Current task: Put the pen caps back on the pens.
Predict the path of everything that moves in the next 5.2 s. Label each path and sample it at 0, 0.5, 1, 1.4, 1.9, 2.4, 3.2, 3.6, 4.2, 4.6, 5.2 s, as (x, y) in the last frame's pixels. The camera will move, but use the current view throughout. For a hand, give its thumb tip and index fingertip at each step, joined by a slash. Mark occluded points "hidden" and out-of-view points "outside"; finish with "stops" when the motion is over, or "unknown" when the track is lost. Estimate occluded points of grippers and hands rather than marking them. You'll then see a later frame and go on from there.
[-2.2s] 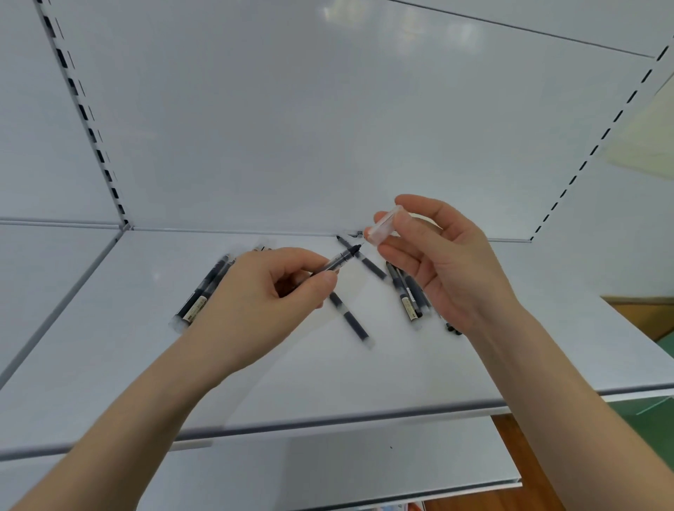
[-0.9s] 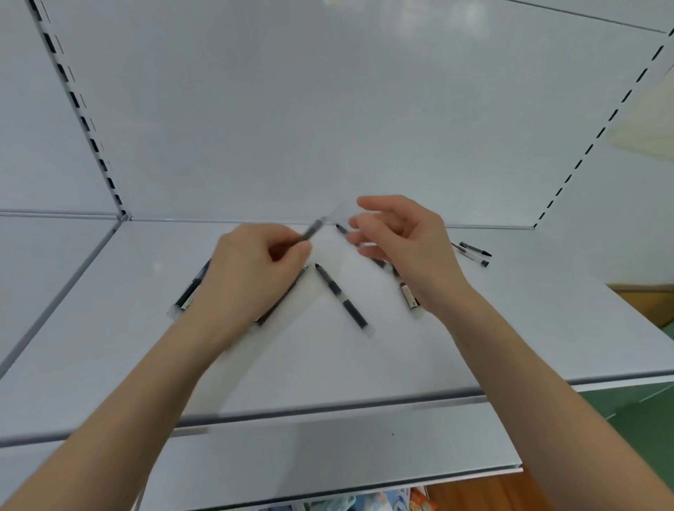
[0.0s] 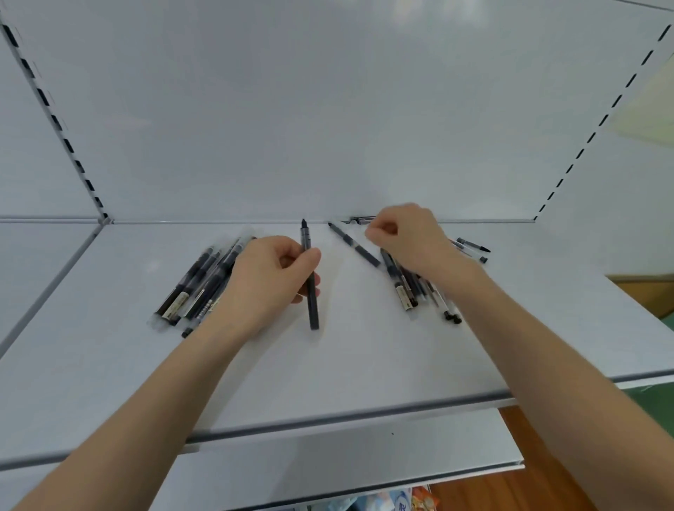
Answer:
black rollerball pen: (310, 276) (305, 279) (310, 273) (261, 272) (198, 303) (212, 299) (295, 268) (307, 280) (241, 265) hidden hidden
clear pen cap: hidden hidden (360, 209) (330, 237) (295, 269) (294, 228) (355, 228) (350, 253) hidden hidden hidden
black rollerball pen: (355, 244) (355, 244) (355, 244) (355, 244) (355, 244) (355, 244) (355, 244) (355, 244) (350, 247) (323, 234) (272, 242)
left hand: (314, 249)/(315, 268) (320, 250)/(316, 269) (324, 247)/(321, 265) (275, 240)/(278, 259) (225, 261)/(227, 285) (244, 261)/(245, 285) (314, 266)/(322, 278) (320, 276)/(316, 296) (249, 256)/(236, 254) (289, 233)/(290, 259) (285, 236)/(292, 252)
right hand: (371, 229)/(371, 239) (374, 228)/(378, 221) (361, 206)/(353, 203) (348, 239)/(346, 242) (280, 277)/(272, 265) (293, 230)/(294, 229) (349, 236)/(334, 226) (342, 260)/(327, 258) (364, 257)/(376, 261) (339, 257)/(352, 278) (360, 229)/(362, 231)

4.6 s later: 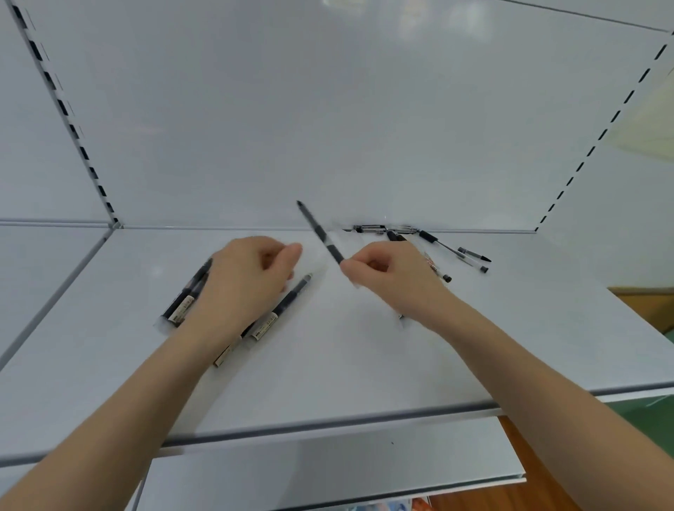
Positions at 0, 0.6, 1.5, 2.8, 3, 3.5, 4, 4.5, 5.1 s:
black rollerball pen: (326, 241) (277, 248) (316, 264) (296, 317) stops
clear pen cap: hidden hidden (366, 239) (331, 280) (327, 284) stops
black rollerball pen with label: (392, 294) (392, 294) (392, 294) (313, 261) (289, 256) (263, 265) (306, 262) (318, 285) (291, 279)
clear pen cap: hidden hidden hidden hidden hidden (339, 216) (378, 226) (370, 255) (324, 263)
left hand: (294, 239)/(294, 265) (289, 242)/(296, 258) (322, 264)/(326, 276) (318, 246)/(311, 271) (300, 246)/(299, 257) (280, 259)/(285, 263) (322, 273)/(319, 271) (326, 291)/(328, 298) (287, 273)/(285, 269)
right hand: (342, 264)/(354, 284) (362, 237)/(365, 239) (365, 233)/(348, 233) (320, 287)/(327, 305) (336, 225)/(343, 233) (336, 217)/(333, 213) (378, 230)/(362, 213) (366, 259)/(348, 246) (401, 284)/(408, 294)

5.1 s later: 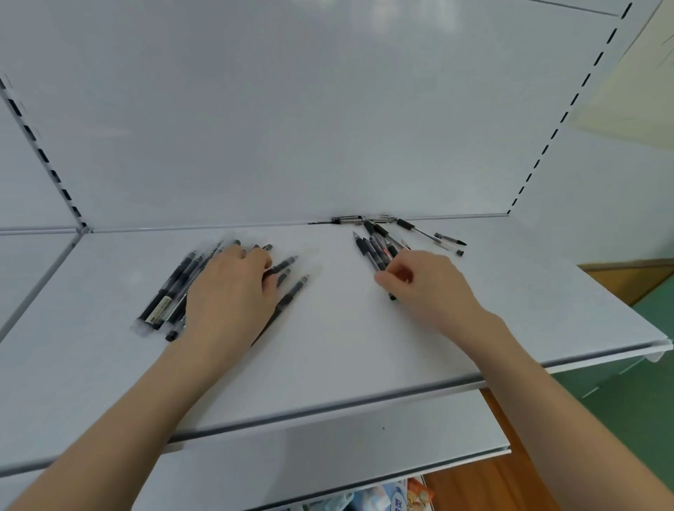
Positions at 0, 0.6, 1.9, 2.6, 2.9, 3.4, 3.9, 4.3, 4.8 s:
clear gel pen with black grip: (375, 267) (348, 248) (302, 258) (319, 273) (327, 294) (328, 283) (326, 277) (311, 264) (252, 270)
pen cap with black clip: hidden hidden (359, 192) (363, 238) (371, 264) (362, 244) (360, 239) (342, 228) (276, 252)
black rollerball pen with label: hidden (366, 278) (366, 278) (366, 278) (366, 278) (366, 278) (366, 278) (366, 278) (352, 256)
left hand: (266, 267)/(263, 263) (331, 236)/(333, 256) (310, 245)/(317, 254) (317, 271)/(326, 291) (324, 294)/(334, 310) (333, 288)/(336, 282) (328, 279)/(342, 283) (311, 267)/(321, 273) (258, 256)/(246, 251)
right hand: (379, 271)/(387, 281) (361, 270)/(369, 290) (363, 191)/(353, 187) (355, 252)/(349, 240) (361, 274)/(355, 266) (369, 234)/(363, 232) (358, 233)/(354, 240) (350, 224)/(346, 229) (367, 271)/(373, 279)

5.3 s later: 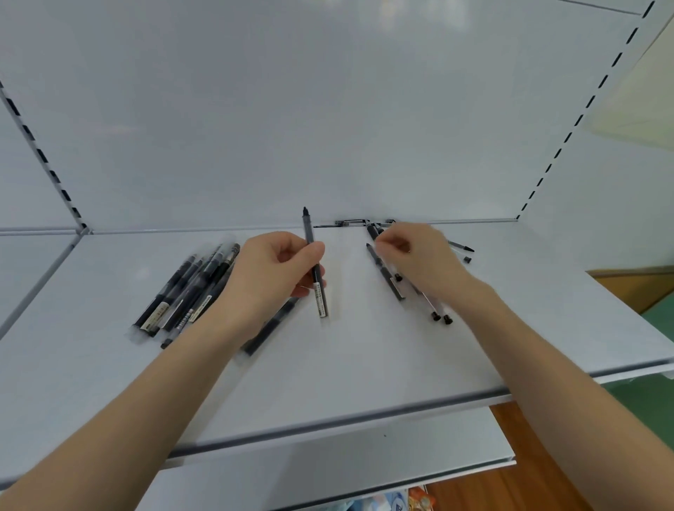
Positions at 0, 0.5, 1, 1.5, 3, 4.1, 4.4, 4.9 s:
clear gel pen with black grip: (236, 293) (219, 311) stops
black rollerball pen with label: (315, 263) (325, 276) (327, 278) (333, 278) (326, 284) (313, 292) (315, 297) (325, 286)
pen cap with black clip: hidden hidden (392, 207) (386, 215) hidden hidden (433, 260) (433, 260)
clear pen cap: hidden hidden hidden hidden (368, 210) (374, 208) (382, 207) (371, 245)
left hand: (321, 241)/(320, 259) (332, 257)/(331, 273) (334, 259)/(340, 272) (339, 257)/(347, 270) (338, 262)/(344, 278) (332, 272)/(340, 282) (334, 277)/(343, 285) (335, 282)/(344, 293)
right hand: (380, 242)/(372, 249) (387, 226)/(387, 224) (396, 201)/(389, 205) (388, 211)/(376, 214) (363, 195)/(364, 200) (375, 213)/(371, 214) (368, 215)/(365, 209) (361, 255)/(361, 242)

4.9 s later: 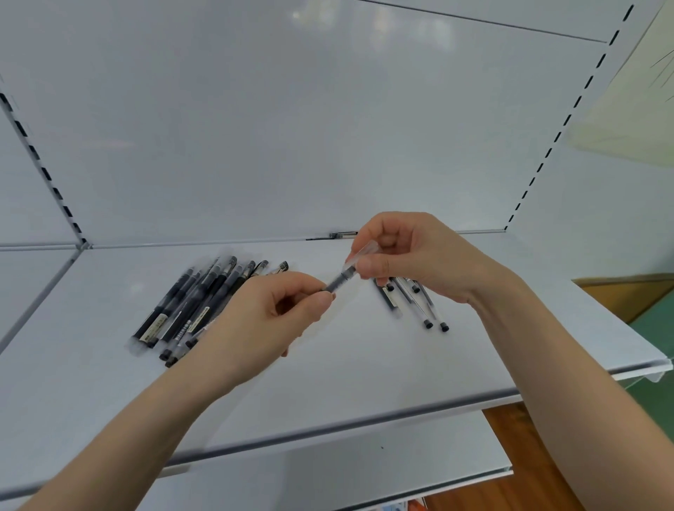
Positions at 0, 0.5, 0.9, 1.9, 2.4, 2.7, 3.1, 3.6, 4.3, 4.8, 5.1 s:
black rollerball pen with label: (319, 295) (298, 289) (268, 285) hidden hidden hidden hidden hidden hidden hidden hidden
clear pen cap: (362, 256) (335, 264) (289, 265) hidden hidden hidden hidden hidden hidden hidden hidden
black rollerball pen with label: (386, 296) (386, 296) (375, 282) (360, 292) (319, 282) (308, 266) (310, 273) (308, 285) (300, 300) hidden hidden
clear pen cap: hidden hidden hidden hidden hidden (390, 221) (373, 238) (357, 259) hidden hidden hidden
clear gel pen with black grip: (412, 303) (412, 303) (412, 303) (412, 303) (412, 303) (412, 303) (412, 303) (412, 303) (404, 293) (355, 283) (347, 290)
left hand: (329, 292)/(337, 302) (307, 280)/(302, 293) (274, 276)/(254, 279) (354, 279)/(357, 278) (325, 271)/(335, 269) (310, 263)/(327, 259) (316, 275)/(332, 275) (318, 280)/(335, 286) (298, 290)/(294, 285) (359, 268)/(350, 289) (352, 281)/(350, 294)
right hand: (353, 266)/(352, 253) (375, 265)/(374, 255) (383, 294)/(392, 298) (423, 250)/(424, 257) (420, 240)/(428, 250) (392, 219)/(386, 220) (370, 234)/(357, 235) (361, 250)/(351, 255) (407, 301)/(425, 309) (353, 307)/(362, 324) (425, 263)/(437, 275)

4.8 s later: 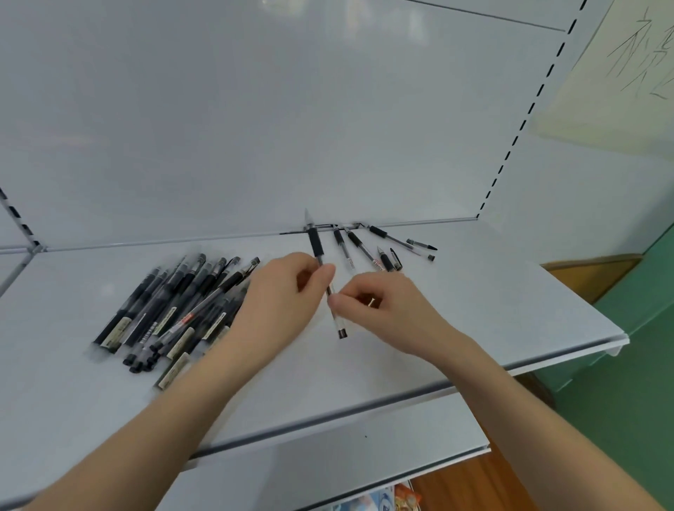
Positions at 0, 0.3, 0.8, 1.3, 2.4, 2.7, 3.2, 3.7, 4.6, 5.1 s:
pen cap with black clip: (395, 259) (396, 259) (382, 220) (367, 239) (309, 275) stops
clear gel pen with black grip: (326, 276) (320, 283) (301, 277) (303, 285) (295, 294) (285, 317) stops
clear gel pen with black grip: (386, 262) (386, 262) (386, 262) (386, 262) (383, 257) (294, 272) (226, 284) (244, 263) (250, 271) (234, 284)
pen cap with black clip: hidden hidden (322, 226) (322, 226) (322, 226) (322, 226) (297, 228) (314, 202) (302, 231) (275, 256)
left hand: (330, 260)/(322, 282) (325, 274)/(323, 287) (309, 275)/(316, 284) (312, 283)/(320, 294) (323, 272)/(310, 280) (296, 257)/(301, 269) (243, 265)/(249, 276) (270, 264)/(281, 269) (277, 270)/(289, 282) (252, 266)/(250, 268)
right hand: (326, 299)/(336, 317) (399, 253)/(411, 265) (388, 223)/(381, 220) (375, 234)/(360, 232) (390, 276)/(389, 285) (331, 259)/(330, 269) (314, 226)/(312, 224) (319, 179)/(313, 186) (312, 217)/(305, 217) (357, 248)/(361, 258)

